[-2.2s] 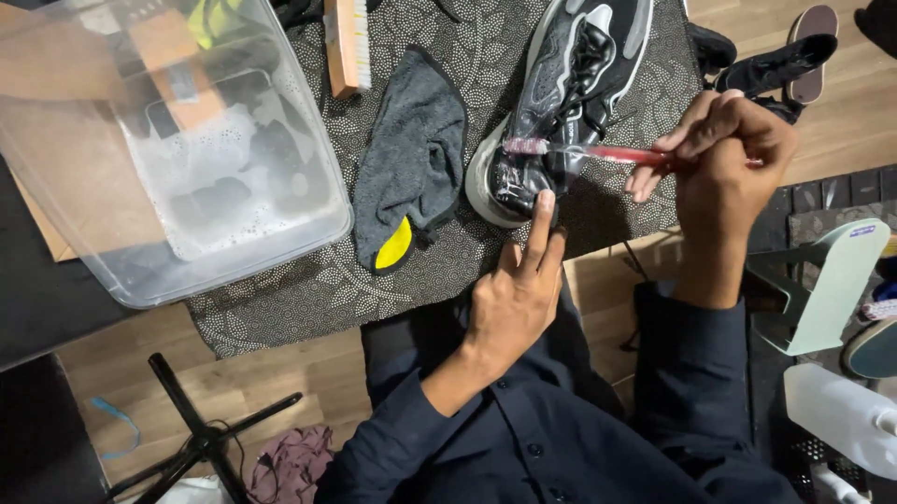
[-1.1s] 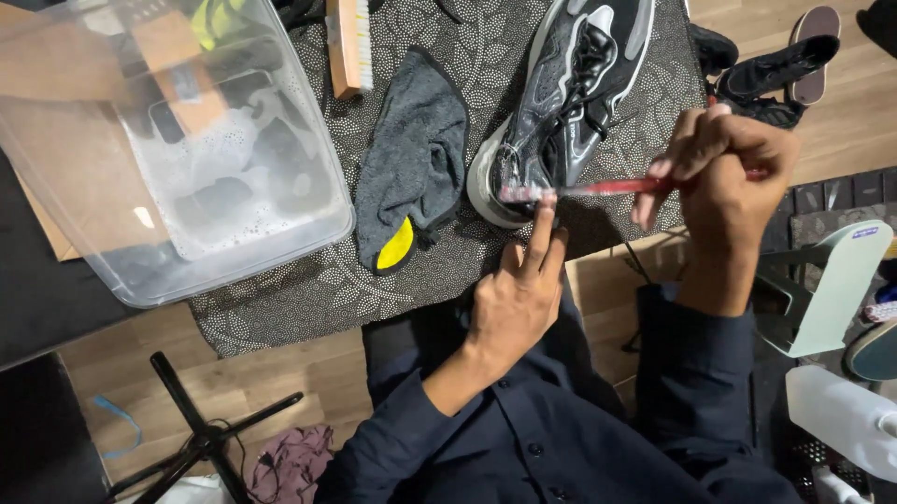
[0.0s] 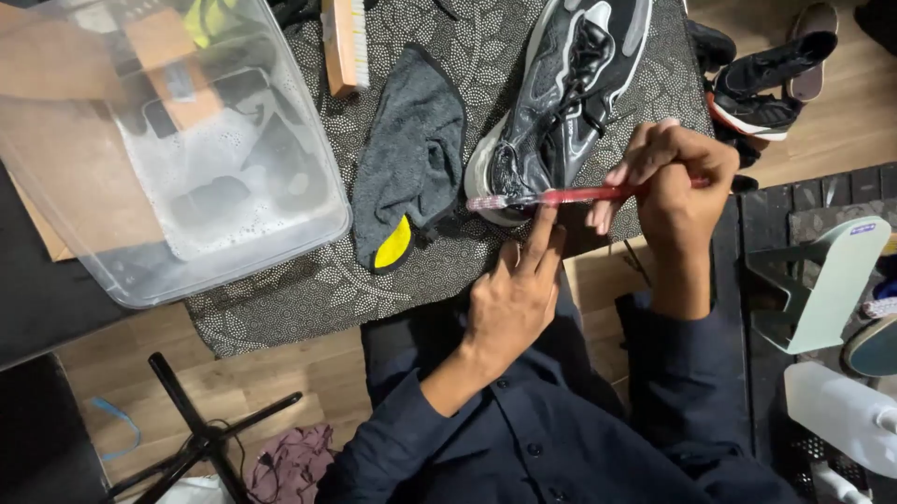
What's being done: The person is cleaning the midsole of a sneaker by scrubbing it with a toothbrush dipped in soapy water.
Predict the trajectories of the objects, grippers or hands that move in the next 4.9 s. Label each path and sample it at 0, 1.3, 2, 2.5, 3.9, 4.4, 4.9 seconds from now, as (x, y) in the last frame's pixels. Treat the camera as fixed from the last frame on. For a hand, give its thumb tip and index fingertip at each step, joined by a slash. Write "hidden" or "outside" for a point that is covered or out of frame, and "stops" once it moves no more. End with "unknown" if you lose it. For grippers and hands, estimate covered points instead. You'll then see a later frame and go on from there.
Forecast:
red and clear toothbrush: (586, 195) (621, 156) (618, 161) (603, 185) (622, 186) (614, 170) (603, 145)
left hand: (546, 265)/(550, 243) (552, 248)/(557, 232) (547, 251)/(555, 232) (542, 252)/(547, 243) (547, 250)/(558, 234) (547, 251)/(552, 242) (548, 254)/(561, 229)
right hand: (663, 132)/(638, 189) (698, 127)/(685, 156) (682, 132)/(674, 162) (664, 153)/(657, 189) (684, 145)/(683, 185) (679, 153)/(672, 183) (669, 154)/(658, 169)

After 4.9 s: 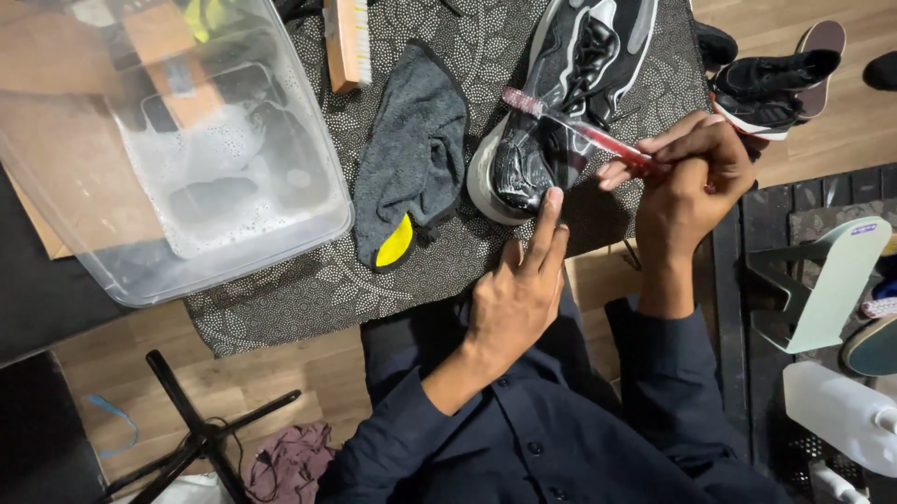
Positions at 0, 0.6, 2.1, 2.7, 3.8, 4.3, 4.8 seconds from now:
red and clear toothbrush: (605, 141) (622, 173) (634, 162) (643, 152) (636, 162) (640, 159) (631, 179)
right hand: (673, 151)/(661, 166) (686, 170)/(681, 189) (709, 169)/(694, 194) (716, 168)/(703, 186) (717, 160)/(708, 182) (712, 175)/(708, 185) (696, 176)/(689, 190)

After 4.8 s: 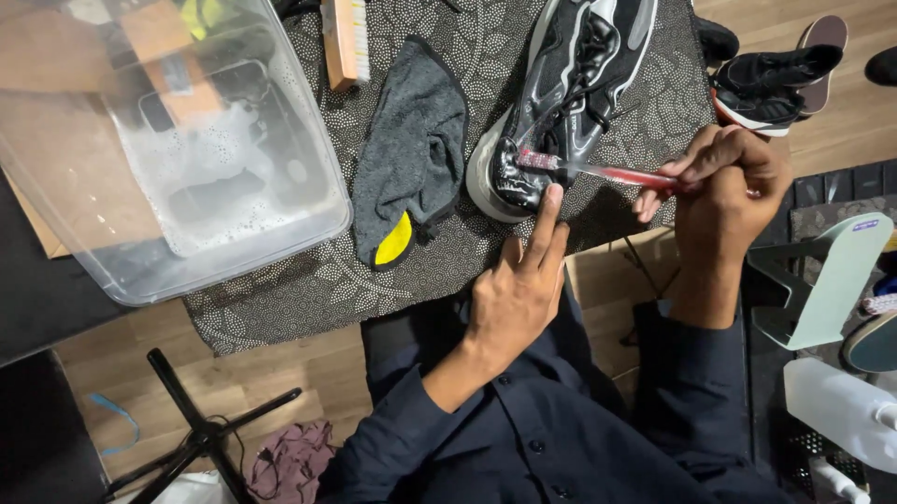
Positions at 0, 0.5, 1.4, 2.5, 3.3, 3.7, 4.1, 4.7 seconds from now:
red and clear toothbrush: (631, 176) (641, 140) (635, 163) (644, 130) (624, 136) (627, 109) stops
right hand: (697, 173)/(689, 187) (696, 160)/(691, 176) (703, 176)/(702, 195) (703, 144)/(710, 94) (667, 167)/(635, 107) (640, 133)/(626, 96) (649, 124)/(629, 103) (639, 125)/(619, 89)

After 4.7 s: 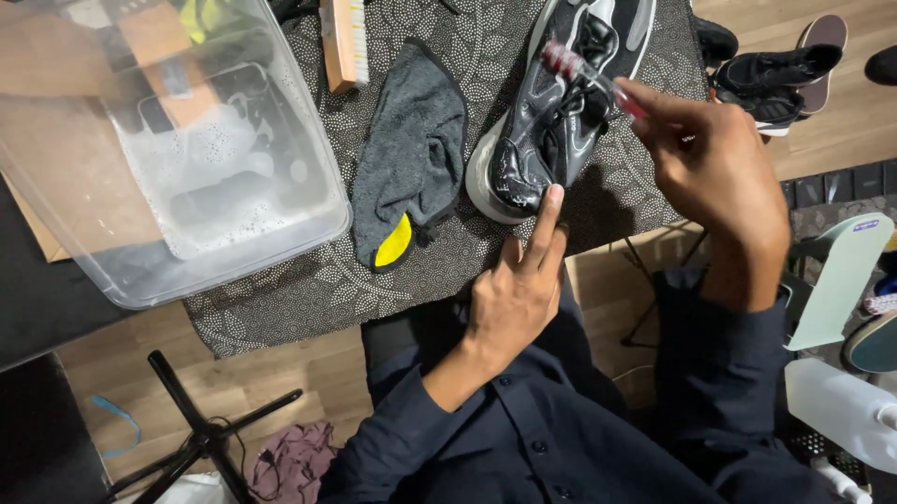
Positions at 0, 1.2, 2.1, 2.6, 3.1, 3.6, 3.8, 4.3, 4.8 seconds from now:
red and clear toothbrush: (628, 104) (636, 98) (637, 101) (620, 104) (624, 55) (589, 133) (607, 89) (617, 87) (615, 105)
right hand: (637, 125)/(617, 89) (643, 116)/(626, 86) (641, 112)/(626, 87) (626, 120)/(610, 88) (631, 80)/(628, 33) (601, 151)/(579, 120) (611, 106)/(600, 69) (620, 103)/(611, 64) (626, 124)/(610, 86)

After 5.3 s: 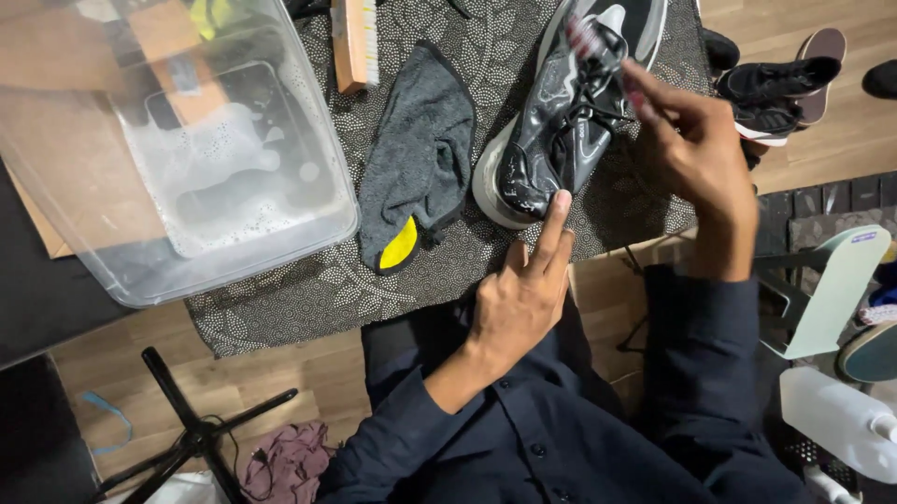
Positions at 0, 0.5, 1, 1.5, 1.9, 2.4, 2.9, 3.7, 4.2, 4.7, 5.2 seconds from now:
red and clear toothbrush: (632, 92) (628, 71) (615, 131) (625, 83) (660, 49) (631, 70) (642, 72) (657, 79) (644, 70) (633, 71) (655, 53)
right hand: (633, 103)/(628, 65) (631, 87)/(626, 44) (626, 148)/(605, 107) (627, 98)/(621, 56) (659, 85)/(669, 19) (647, 104)/(634, 50) (646, 92)/(641, 50) (653, 88)/(650, 60) (651, 86)/(643, 47) (634, 87)/(631, 43) (652, 59)/(657, 24)

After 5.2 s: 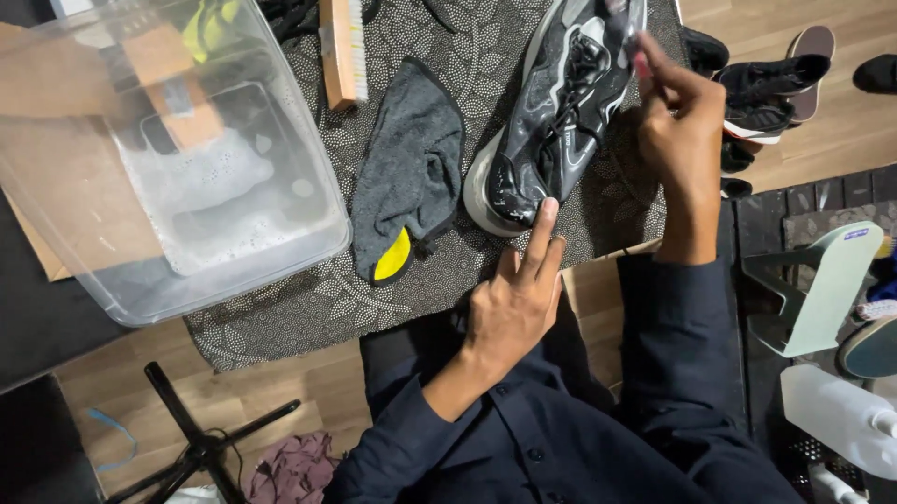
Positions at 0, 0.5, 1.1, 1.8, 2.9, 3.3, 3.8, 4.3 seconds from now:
red and clear toothbrush: (641, 62) (656, 58) (638, 76) (656, 67) (660, 61) (659, 62) (637, 88) (664, 92)
right hand: (637, 68)/(641, 33) (662, 88)/(657, 29) (650, 99)/(634, 52) (652, 76)/(658, 40) (661, 78)/(668, 38) (671, 91)/(660, 31) (633, 92)/(628, 58) (659, 97)/(664, 65)

